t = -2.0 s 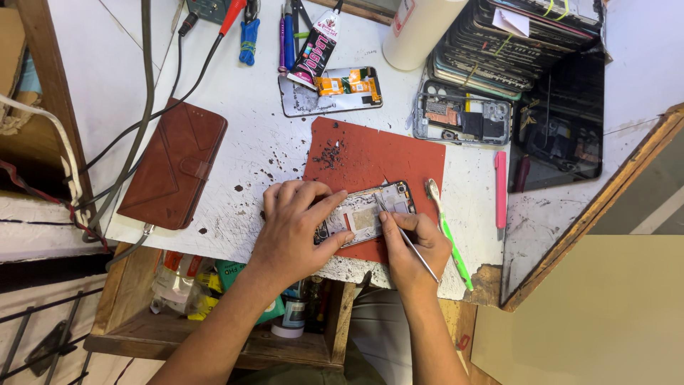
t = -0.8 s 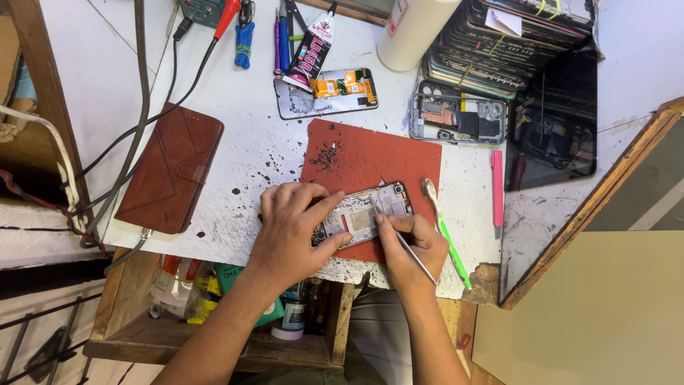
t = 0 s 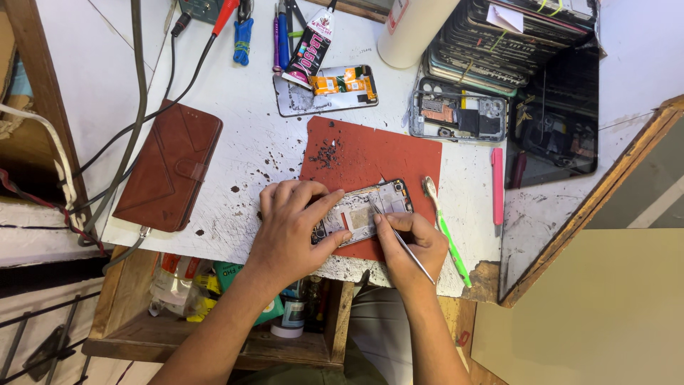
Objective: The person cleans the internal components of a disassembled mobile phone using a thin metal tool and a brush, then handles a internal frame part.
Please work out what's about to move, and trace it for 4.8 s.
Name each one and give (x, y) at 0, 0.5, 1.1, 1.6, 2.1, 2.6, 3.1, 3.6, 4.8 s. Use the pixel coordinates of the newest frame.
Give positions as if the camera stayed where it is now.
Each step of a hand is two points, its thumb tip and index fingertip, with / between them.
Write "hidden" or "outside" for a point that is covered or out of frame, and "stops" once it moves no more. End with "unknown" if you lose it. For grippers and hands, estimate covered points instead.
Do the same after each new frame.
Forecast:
right hand: (381, 221)/(385, 223) (378, 221)/(384, 224) (377, 222)/(382, 224) (374, 223)/(380, 223) (372, 224)/(378, 224) (371, 225)/(377, 225) (372, 223)/(378, 223) (373, 222)/(379, 224) (366, 224)/(373, 223)

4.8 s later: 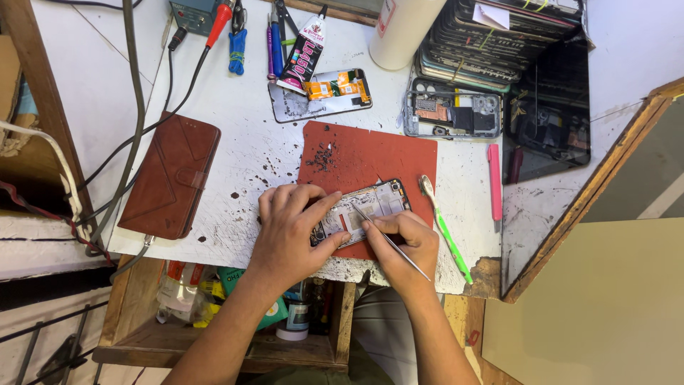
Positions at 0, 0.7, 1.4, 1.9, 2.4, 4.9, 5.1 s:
thin metal tweezers: (392, 244) (390, 243) (392, 244) (393, 241) (411, 246) hidden hidden
left hand: (346, 238)/(337, 196) (346, 238)/(337, 196) (347, 239)/(338, 196) (343, 232)/(348, 193) (350, 232)/(350, 207) (302, 308)/(305, 268) (291, 320)/(297, 282)
right hand: (366, 227)/(372, 226) (365, 227)/(371, 226) (366, 227)/(371, 226) (369, 225)/(376, 223) (384, 225)/(391, 226) outside/(592, 266) (670, 275)/(576, 264)

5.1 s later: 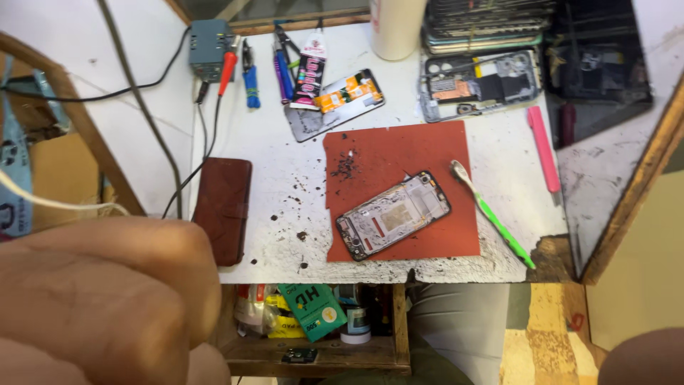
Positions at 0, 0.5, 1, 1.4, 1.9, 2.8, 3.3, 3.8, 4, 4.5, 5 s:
thin metal tweezers: hidden hidden (479, 249) (418, 253) (404, 250) stops
left hand: outside/(178, 352) outside/(215, 368) (364, 263)/(347, 220) (368, 258)/(335, 209) (364, 255)/(333, 207) stops
right hand: outside/(634, 237) outside/(587, 225) (482, 234)/(441, 234) (387, 235)/(392, 231) (379, 231)/(384, 229) (378, 228)/(383, 227) (376, 228)/(383, 228) stops

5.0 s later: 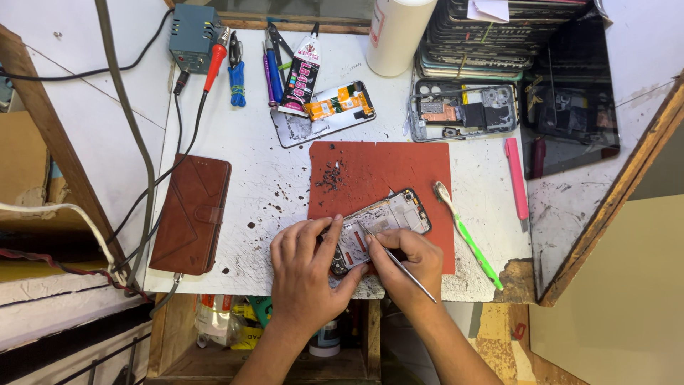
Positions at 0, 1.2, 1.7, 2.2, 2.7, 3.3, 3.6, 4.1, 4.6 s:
thin metal tweezers: (401, 266) (397, 267) (405, 267) (396, 266) (397, 269) (403, 267) (403, 266) (423, 256) (426, 262)
left hand: (362, 269)/(337, 219) (359, 269)/(336, 219) (360, 267)/(335, 217) (360, 268)/(329, 212) (359, 268)/(334, 216) (356, 254)/(334, 210) (355, 225)/(352, 216) (351, 210)/(341, 198) (373, 263)/(364, 225)
right hand: (374, 241)/(380, 241) (371, 242)/(379, 241) (376, 240)/(383, 241) (370, 243)/(376, 242) (368, 243)/(375, 243) (373, 246)/(383, 242) (373, 252)/(385, 250) (393, 239)/(401, 236) (392, 235)/(402, 234)

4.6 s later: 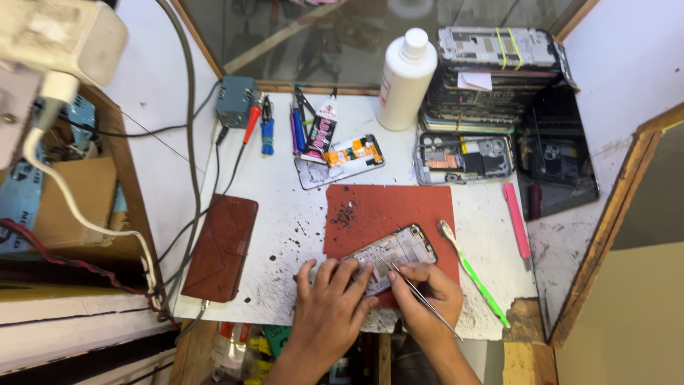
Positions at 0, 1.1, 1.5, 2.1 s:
thin metal tweezers: (425, 303) (421, 295) (423, 295) (412, 265)
left hand: (375, 301)/(367, 265) (362, 275)/(361, 262) (355, 278)/(354, 272) (353, 275)/(353, 273)
right hand: (394, 276)/(403, 275) (391, 271)/(400, 269) (390, 269)/(398, 266) (403, 260)/(413, 263)

